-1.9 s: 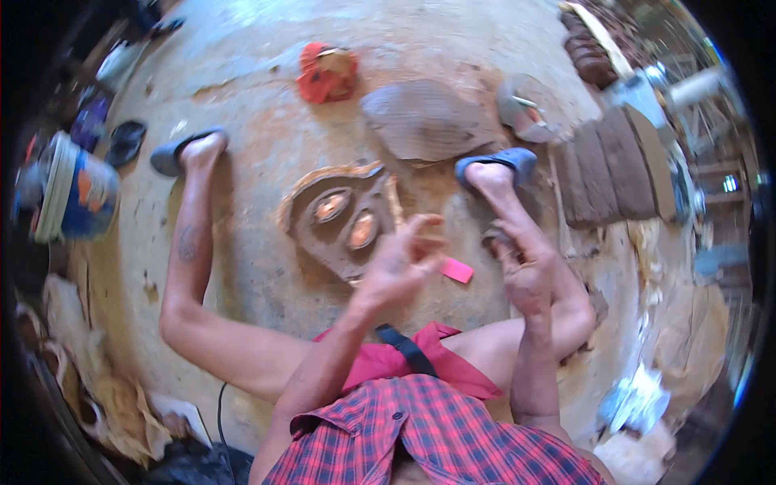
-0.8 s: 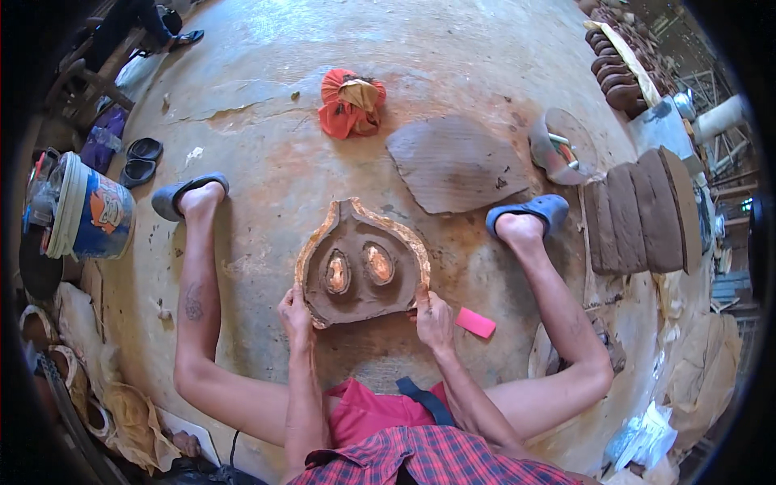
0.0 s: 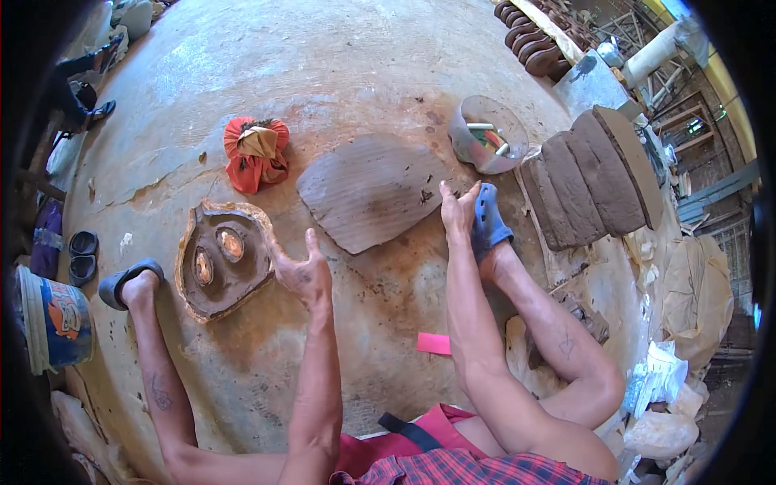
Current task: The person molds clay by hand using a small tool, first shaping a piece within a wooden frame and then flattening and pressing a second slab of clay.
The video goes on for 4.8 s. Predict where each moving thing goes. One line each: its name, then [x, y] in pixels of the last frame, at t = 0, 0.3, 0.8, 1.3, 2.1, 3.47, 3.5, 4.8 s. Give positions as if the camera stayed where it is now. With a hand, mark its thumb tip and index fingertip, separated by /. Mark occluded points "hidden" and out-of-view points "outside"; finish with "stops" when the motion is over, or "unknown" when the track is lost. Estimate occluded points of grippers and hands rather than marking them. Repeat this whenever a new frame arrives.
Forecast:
large clay slab on a mold: [371, 190] [371, 191] [361, 262] [362, 294] [358, 303] [367, 327] stops
pink rectangular scraper: [434, 344] [434, 344] [434, 344] [429, 341] [467, 294] stops
left hand: [304, 235]/[266, 231] [332, 217]/[304, 218] [321, 299]/[311, 288] [303, 324]/[294, 311] [294, 297]/[299, 291] [335, 303]/[342, 284] [337, 306]/[344, 287] [326, 333]/[302, 302]
right hand: [436, 185]/[475, 186] [424, 195]/[465, 186] [424, 280]/[468, 272] [423, 348]/[445, 328] [420, 287]/[421, 276] [401, 295]/[395, 266] [400, 299]/[393, 274] [388, 321]/[401, 263]

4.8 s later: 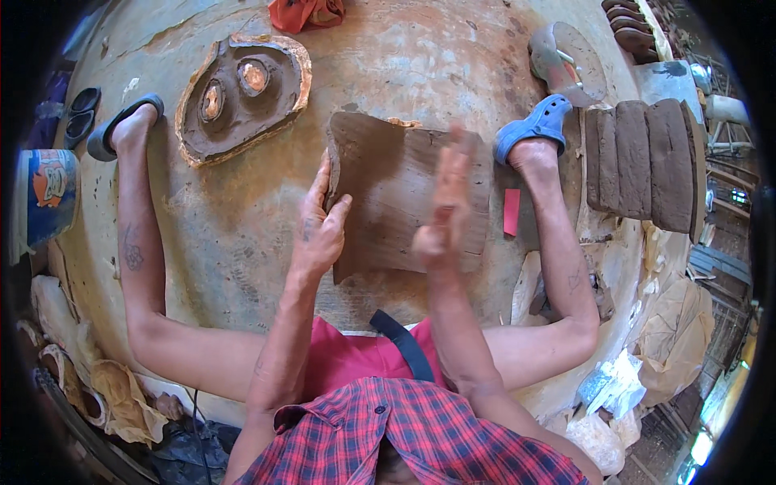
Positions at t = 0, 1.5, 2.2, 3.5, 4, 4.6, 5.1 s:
large clay slab on a mold: [404, 196] [395, 197] [393, 203] [391, 205] [389, 203] [408, 207] [388, 200]
left hand: [348, 197]/[330, 154] [338, 197]/[316, 158] [304, 182]/[308, 163] [280, 161]/[296, 134] [279, 136]/[308, 112] [292, 139]/[315, 116] [298, 118]/[325, 103]
right hand: [440, 198]/[469, 139] [347, 193]/[358, 159] [299, 210]/[349, 134] [315, 209]/[341, 143] [422, 207]/[460, 143] [409, 219]/[456, 168] [487, 168]/[436, 143]

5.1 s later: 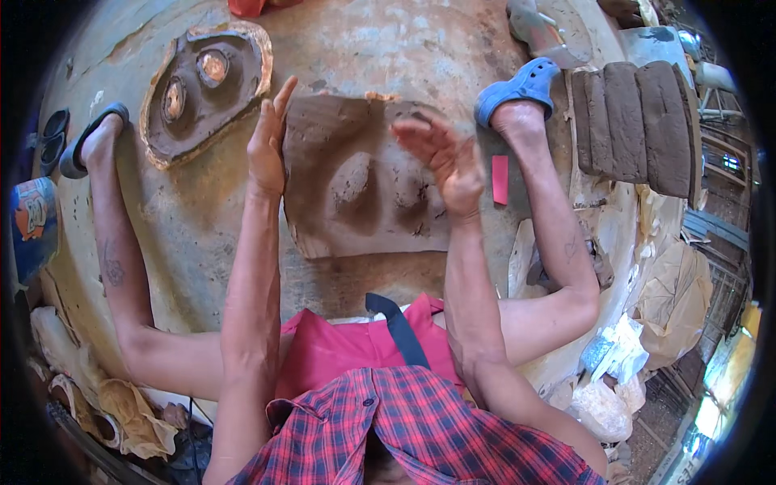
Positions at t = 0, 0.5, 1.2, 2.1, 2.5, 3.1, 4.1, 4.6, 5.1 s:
large clay slab on a mold: [370, 177] [371, 174] [383, 183] [375, 182] [376, 179] [386, 181] [392, 174] stops
left hand: [265, 100]/[295, 82] [274, 94]/[309, 79] [260, 126]/[286, 101] [257, 176]/[289, 142] [262, 179]/[293, 150] [273, 179]/[303, 151] [279, 148]/[309, 133] [269, 167]/[304, 143] [279, 163]/[306, 142]
right hand: [475, 134]/[417, 112] [400, 117]/[374, 141] [439, 167]/[435, 136] [392, 165]/[425, 121] [344, 50]/[362, 26] [405, 40]/outside [422, 122]/[417, 108] [415, 122]/[413, 116] [416, 119]/[412, 113]

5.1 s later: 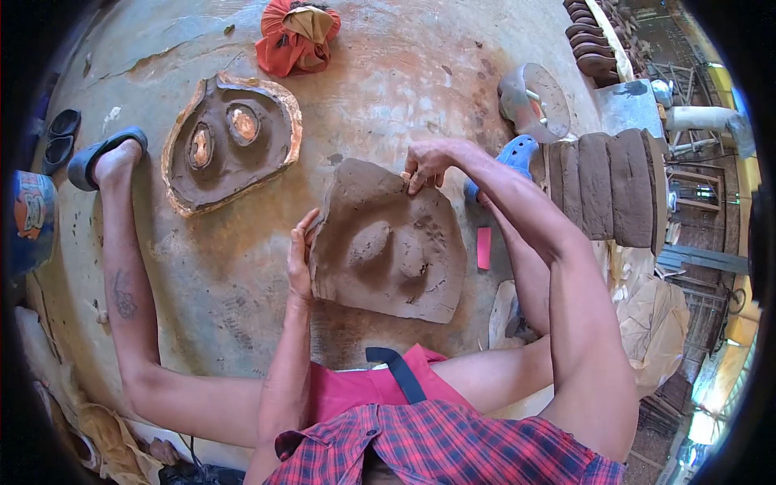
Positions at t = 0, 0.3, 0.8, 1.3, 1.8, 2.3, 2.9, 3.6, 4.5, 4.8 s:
left hand: [292, 227]/[315, 209] [299, 225]/[319, 209] [298, 225]/[317, 209] [295, 230]/[318, 215] [290, 231]/[314, 216] [290, 229]/[315, 214] [288, 242]/[314, 230] [293, 257]/[320, 248] stops
right hand: [411, 194]/[408, 188] [414, 197]/[418, 190] [410, 206]/[413, 188] [407, 213]/[442, 172] [412, 220]/[465, 210] [422, 230]/[472, 226] [429, 240]/[471, 246] [434, 255]/[462, 252] [430, 280]/[459, 263] [427, 283]/[460, 264]

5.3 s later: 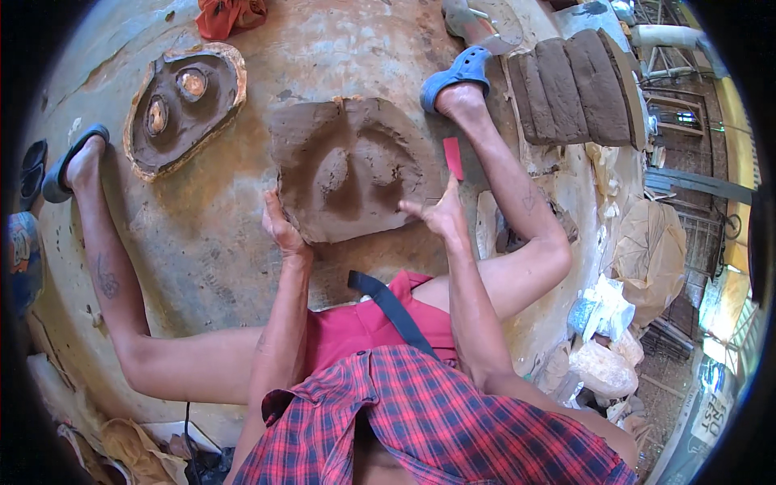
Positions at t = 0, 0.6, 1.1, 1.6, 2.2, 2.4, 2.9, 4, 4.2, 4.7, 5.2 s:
left hand: [265, 194]/[287, 181] [264, 195]/[287, 182] [265, 184]/[288, 171] [320, 193]/[290, 166] [329, 196]/[280, 171] [327, 198]/[278, 172] unknown
right hand: [402, 211]/[453, 172] [402, 213]/[453, 153] [401, 210]/[437, 135] [316, 188]/[247, 150] [317, 179]/[254, 118] [316, 175]/[271, 101] [316, 156]/[325, 67] [353, 133]/[369, 94] [364, 126]/[379, 97] [372, 127]/[386, 102] [371, 129]/[382, 105]

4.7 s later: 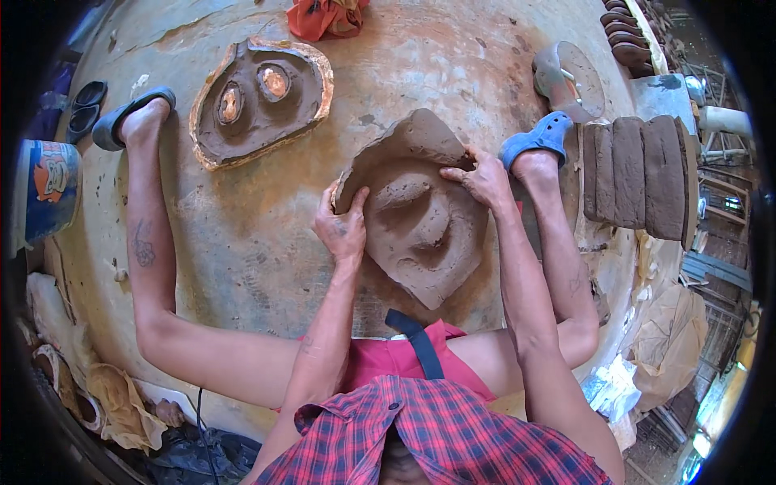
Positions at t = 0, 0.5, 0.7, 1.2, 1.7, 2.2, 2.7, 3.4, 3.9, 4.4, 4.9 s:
pink rectangular scraper: [519, 209] [519, 209] [519, 209] [519, 209] [519, 209] [519, 209] [512, 214] [467, 152] [453, 160] [424, 176] [398, 179]
left hand: [368, 188]/[342, 178] [360, 195]/[341, 185] [362, 197]/[343, 186] [362, 200]/[347, 190] [356, 201]/[342, 190] [358, 198]/[344, 185] [351, 202]/[338, 194] [432, 148]/[434, 123] [428, 151]/[431, 138] [433, 148]/[440, 139] [438, 131]/[443, 120]
right hand: [444, 172]/[461, 148] [442, 174]/[457, 149] [443, 172]/[459, 143] [451, 172]/[458, 150] [455, 175]/[455, 160] [457, 168]/[460, 148] [500, 226]/[516, 221] [464, 161]/[462, 154] [452, 168]/[446, 168] [424, 179]/[417, 179] [404, 182]/[403, 177]

